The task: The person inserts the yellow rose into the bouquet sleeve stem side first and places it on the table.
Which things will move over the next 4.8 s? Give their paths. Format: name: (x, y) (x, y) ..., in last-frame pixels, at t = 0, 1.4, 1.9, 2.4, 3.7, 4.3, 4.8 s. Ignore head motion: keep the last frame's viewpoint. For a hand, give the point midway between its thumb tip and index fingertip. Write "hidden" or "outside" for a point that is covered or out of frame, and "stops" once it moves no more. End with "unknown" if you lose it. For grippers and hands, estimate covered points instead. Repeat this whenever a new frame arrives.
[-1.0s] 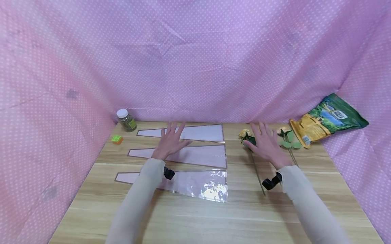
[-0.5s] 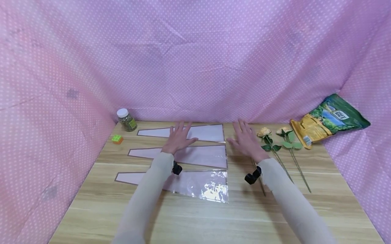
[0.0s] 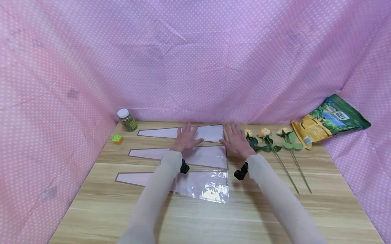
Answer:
left hand: (199, 132) (209, 140) (209, 140) (210, 141) (210, 131) (214, 131) (211, 135)
right hand: (222, 132) (216, 135) (219, 129) (228, 124) (225, 122) (222, 122) (218, 128)

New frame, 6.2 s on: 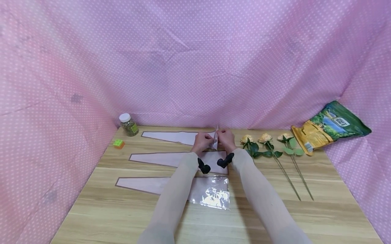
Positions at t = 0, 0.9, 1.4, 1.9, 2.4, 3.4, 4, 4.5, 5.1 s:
right hand: (217, 133) (219, 132) (221, 133) (222, 135) (222, 135) (220, 137) (233, 129) (249, 133) (258, 148)

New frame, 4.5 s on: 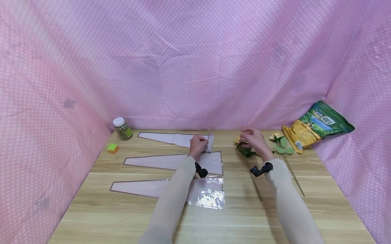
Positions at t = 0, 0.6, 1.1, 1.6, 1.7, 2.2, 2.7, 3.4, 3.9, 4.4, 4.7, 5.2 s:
yellow rose: (246, 156) (246, 156) (246, 156) (246, 158) (246, 158) (246, 158) (247, 157) (250, 153) (253, 148) (257, 140) (259, 138) (260, 137)
right hand: (241, 133) (251, 147) (250, 158) (246, 166) (246, 166) (246, 167) (246, 166) (249, 157) (251, 150) (255, 144) (256, 141) (255, 138)

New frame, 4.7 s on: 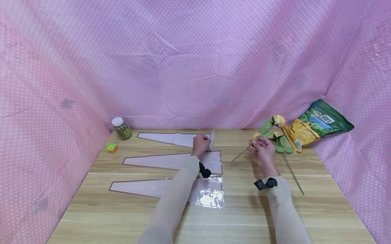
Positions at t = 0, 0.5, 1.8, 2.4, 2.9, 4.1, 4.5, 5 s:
yellow rose: (258, 138) (258, 136) (246, 130) (242, 131) (239, 133) (232, 134) stops
right hand: (255, 140) (254, 137) (242, 132) (238, 133) (236, 133) (230, 135) (233, 135) (236, 133)

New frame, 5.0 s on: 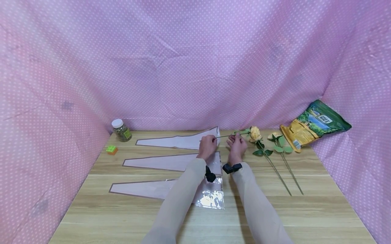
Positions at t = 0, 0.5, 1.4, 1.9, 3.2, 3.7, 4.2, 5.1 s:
yellow rose: (232, 136) (232, 135) (225, 138) (222, 137) (218, 137) (217, 136) (214, 135) (209, 134)
right hand: (236, 133) (240, 134) (233, 137) (229, 137) (232, 137) (236, 137) (233, 137) (227, 138)

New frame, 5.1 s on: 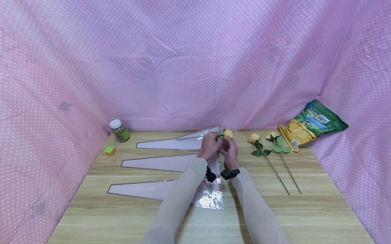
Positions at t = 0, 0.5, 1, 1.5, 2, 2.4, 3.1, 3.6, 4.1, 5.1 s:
yellow rose: (208, 134) (208, 135) (208, 136) (207, 137) (207, 136) (208, 137) (206, 137) (203, 138) (199, 138) (191, 138)
left hand: (219, 138) (214, 134) (206, 133) (208, 138) (212, 139) stops
right hand: (226, 138) (226, 138) (226, 138) (226, 139) (224, 139) (229, 137) (228, 138) (226, 138) (225, 138) (215, 140)

